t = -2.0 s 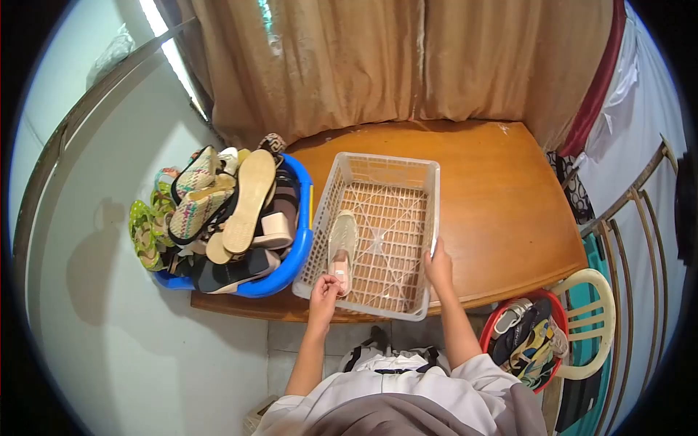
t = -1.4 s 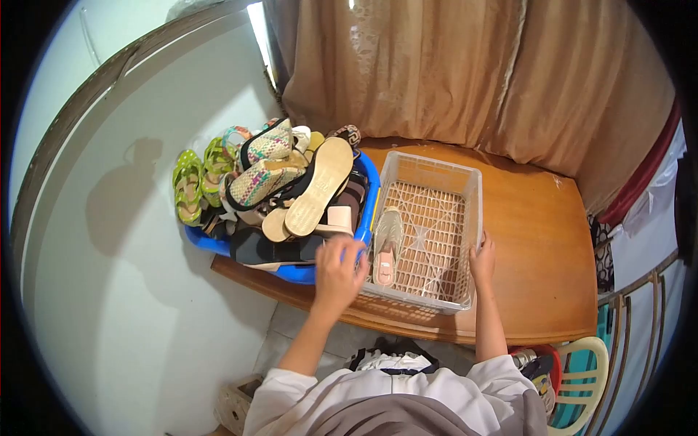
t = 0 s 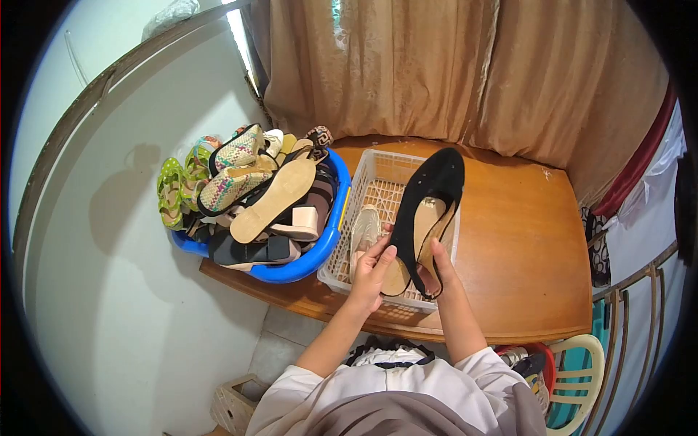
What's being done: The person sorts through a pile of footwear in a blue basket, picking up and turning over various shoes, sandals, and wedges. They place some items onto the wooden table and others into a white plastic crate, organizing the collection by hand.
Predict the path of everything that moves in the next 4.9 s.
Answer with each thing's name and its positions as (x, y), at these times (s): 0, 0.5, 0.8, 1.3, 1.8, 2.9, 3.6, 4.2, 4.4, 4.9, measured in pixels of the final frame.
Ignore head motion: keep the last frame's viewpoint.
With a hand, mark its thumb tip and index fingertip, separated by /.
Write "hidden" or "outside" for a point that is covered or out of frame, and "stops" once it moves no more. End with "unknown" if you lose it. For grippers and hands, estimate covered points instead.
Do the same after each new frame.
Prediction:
black slingback shoe: (424, 221) (428, 231) (426, 234) (426, 235) (429, 235) (433, 235) (464, 246) (460, 257) (479, 254) (482, 254)
black slingback shoe: (273, 202) (273, 202) (289, 186) (279, 166) (220, 169) (227, 162) (392, 239) (403, 233) (416, 244) (430, 246)
left hand: (389, 248)/(392, 233) (319, 213)/(313, 196) (291, 211)/(275, 183) (270, 193)/(261, 168) (203, 176)/(211, 163) (202, 162)/(221, 150) (385, 250)/(385, 237) (391, 251)/(393, 239) (358, 236)/(372, 222) (376, 253)/(400, 248)
right hand: (436, 237)/(404, 225) (448, 229)/(411, 224) (442, 231)/(414, 227) (435, 232)/(413, 229) (434, 235)/(414, 231) (433, 237)/(417, 231) (435, 272)/(437, 247) (427, 284)/(432, 263) (448, 288)/(450, 263) (473, 272)/(465, 257)

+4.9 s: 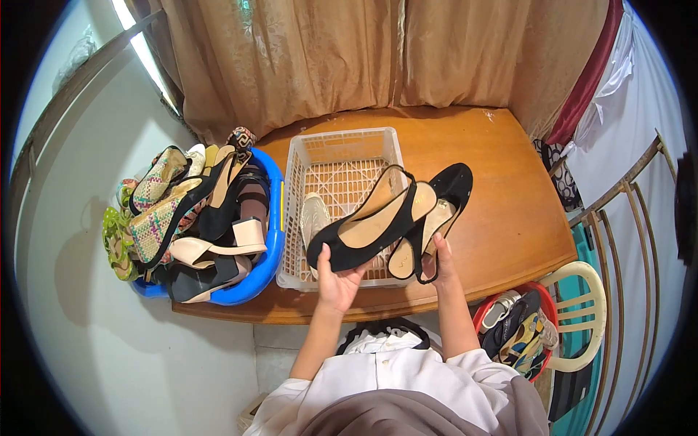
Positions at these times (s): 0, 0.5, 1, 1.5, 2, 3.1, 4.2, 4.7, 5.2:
black slingback shoe: (441, 213) (439, 194) (407, 196) (356, 186) (335, 189) (333, 190) (330, 187) (329, 183) (331, 176)
black slingback shoe: (371, 226) (412, 246) (399, 251) (376, 240) (372, 237) (376, 247) (365, 246) (359, 243) (362, 236)
left hand: (323, 244)/(348, 231) (412, 291)/(389, 256) (391, 264)/(393, 248) (377, 252)/(388, 238) (357, 242)/(353, 227) (355, 243)/(347, 237) (325, 248)/(338, 247) (320, 243)/(342, 240) (330, 241)/(341, 243)
right hand: (435, 235)/(423, 221) (418, 237)/(405, 227) (397, 249)/(398, 231) (388, 270)/(407, 225) (397, 286)/(404, 225) (410, 297)/(408, 239) (384, 296)/(397, 241) (370, 292)/(392, 238) (377, 294)/(394, 236)

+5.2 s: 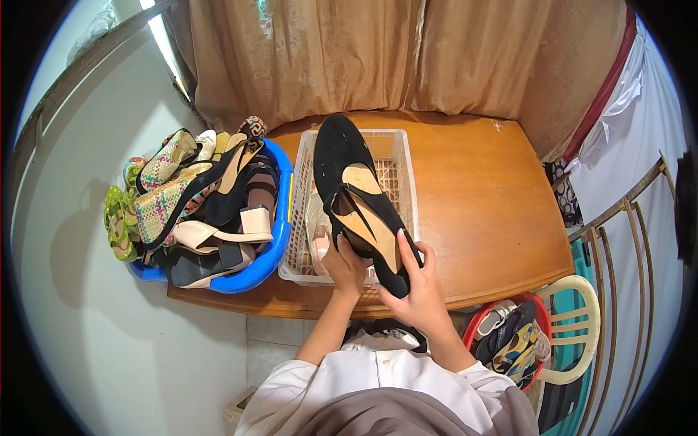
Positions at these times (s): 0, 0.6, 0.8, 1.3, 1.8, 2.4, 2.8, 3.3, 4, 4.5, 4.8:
black slingback shoe: (345, 170) (333, 171) (330, 171) (334, 173) (357, 170) (341, 181) (346, 186) (333, 185) (342, 183) (448, 174) (454, 195)
black slingback shoe: (372, 231) (367, 229) (364, 229) (365, 238) (371, 229) (367, 234) (371, 240) (364, 235) (371, 233) (452, 213) (452, 219)
left hand: (339, 234)/(348, 237) (342, 219)/(320, 206) (335, 214)/(310, 203) (322, 210)/(310, 199) (348, 226)/(345, 210) (313, 219)/(363, 192) (316, 223)/(364, 204) (322, 217)/(348, 201) (326, 218)/(355, 204) (359, 231)/(370, 224) (334, 238)/(345, 233)
right hand: (382, 289)/(404, 233) (383, 282)/(401, 227) (381, 282)/(398, 228) (381, 292)/(396, 236) (370, 282)/(400, 229) (376, 282)/(397, 231) (385, 283)/(394, 242) (400, 274)/(430, 227) (425, 244)/(420, 223) (460, 237)/(453, 237) (457, 232)/(450, 238)

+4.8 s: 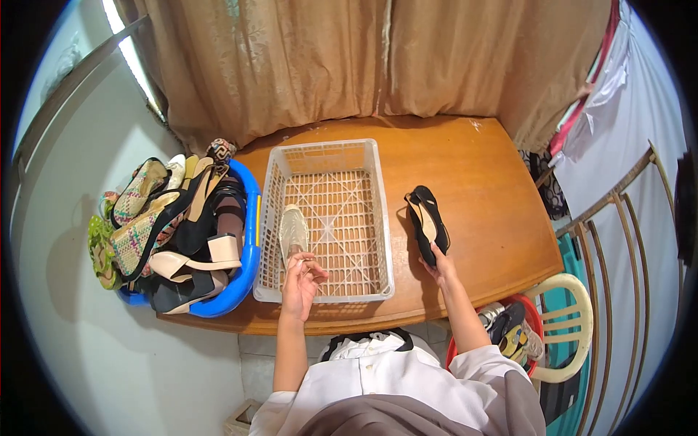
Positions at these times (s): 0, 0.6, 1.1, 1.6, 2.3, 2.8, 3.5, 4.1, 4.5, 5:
black slingback shoe: (428, 205) (417, 193) stops
black slingback shoe: (428, 229) (418, 219) (412, 211) (416, 221) stops
multicolored woven wedge sandal: (140, 190) (140, 190) (140, 190) (139, 190) (137, 167) (256, 210) (238, 196) (250, 201) (251, 233) (291, 230)
multicolored woven wedge sandal: (145, 232) (145, 232) (145, 232) (145, 232) (145, 232) (145, 232) (140, 239) (150, 262) (190, 250) (222, 230)
left hand: (299, 262)/(311, 256) (289, 270)/(298, 264) (234, 289)/(229, 282) (141, 213)/(116, 188) (111, 220)/(89, 206) (157, 275)/(148, 257) (122, 263)/(110, 264) (94, 252)/(109, 248) (133, 229)/(148, 216) (203, 230)/(184, 196)
right hand: (433, 242)/(427, 248) (426, 231)/(444, 217) (398, 226)/(412, 213) (326, 222)/(331, 201) (245, 241)/(247, 218) (198, 260)/(203, 213) (213, 255)/(234, 218) (232, 265)/(254, 223) (243, 279)/(255, 252) (279, 267)/(291, 245)

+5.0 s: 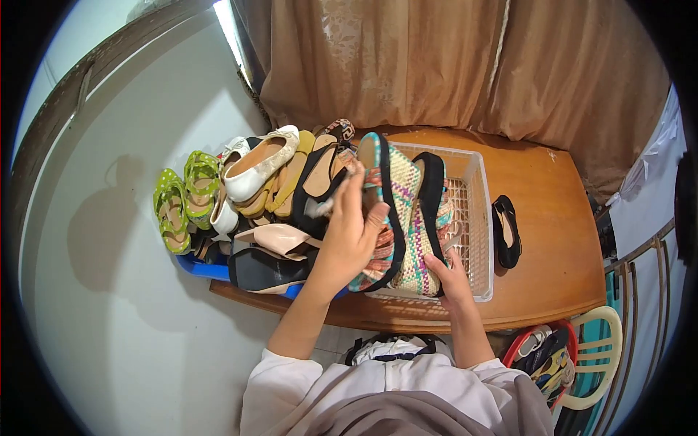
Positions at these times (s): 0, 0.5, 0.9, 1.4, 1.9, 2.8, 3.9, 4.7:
multicolored woven wedge sandal: (426, 223) (454, 216) (510, 229) (559, 272) stops
multicolored woven wedge sandal: (385, 210) (400, 203) (469, 208) (543, 254) (544, 266) (538, 261) stops
black slingback shoe: (318, 180) (318, 180) (318, 180) (318, 180) (318, 180) (318, 180) (328, 174) (249, 278)
left hand: (387, 207)/(359, 165) (404, 215)/(369, 160) (477, 233)/(461, 207) (549, 273)/(545, 256) (550, 276)/(547, 264) (412, 249)/(411, 234) (273, 277)/(266, 266) (244, 290)/(244, 273)
right hand: (426, 257)/(429, 238) (450, 265)/(463, 238) (505, 270)/(515, 249) (557, 293)/(559, 288) (558, 292)/(557, 289) (500, 224)/(511, 202) (322, 193)/(310, 173) (329, 217)/(304, 205)

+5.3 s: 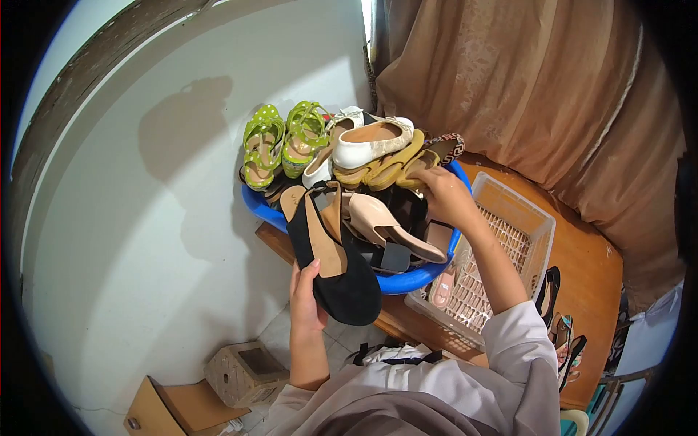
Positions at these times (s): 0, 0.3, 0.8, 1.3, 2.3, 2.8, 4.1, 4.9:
black slingback shoe: (327, 251) (340, 240) (430, 207) (445, 156) stops
mustard yellow slingback flat: (418, 169) (464, 163) (529, 178) (507, 202) (470, 218) (464, 218) (419, 268) (432, 267)
mustard yellow slingback flat: (393, 161) (393, 161) (393, 161) (402, 166) (398, 185) (385, 199) (354, 216) (364, 231)
left hand: (315, 261)/(317, 246) (327, 250)/(326, 231) (415, 197)/(403, 185) (398, 191)/(385, 171) (406, 220)/(397, 217) (397, 178)/(375, 175) (322, 236)/(366, 195) (317, 269)/(374, 202)
right hand: (428, 191)/(415, 174) (495, 175)/(497, 156) (555, 225)/(565, 213) (535, 245)/(540, 236) (499, 252)/(497, 253) (492, 267)/(490, 249) (477, 272)/(474, 273) (477, 274)/(475, 276)

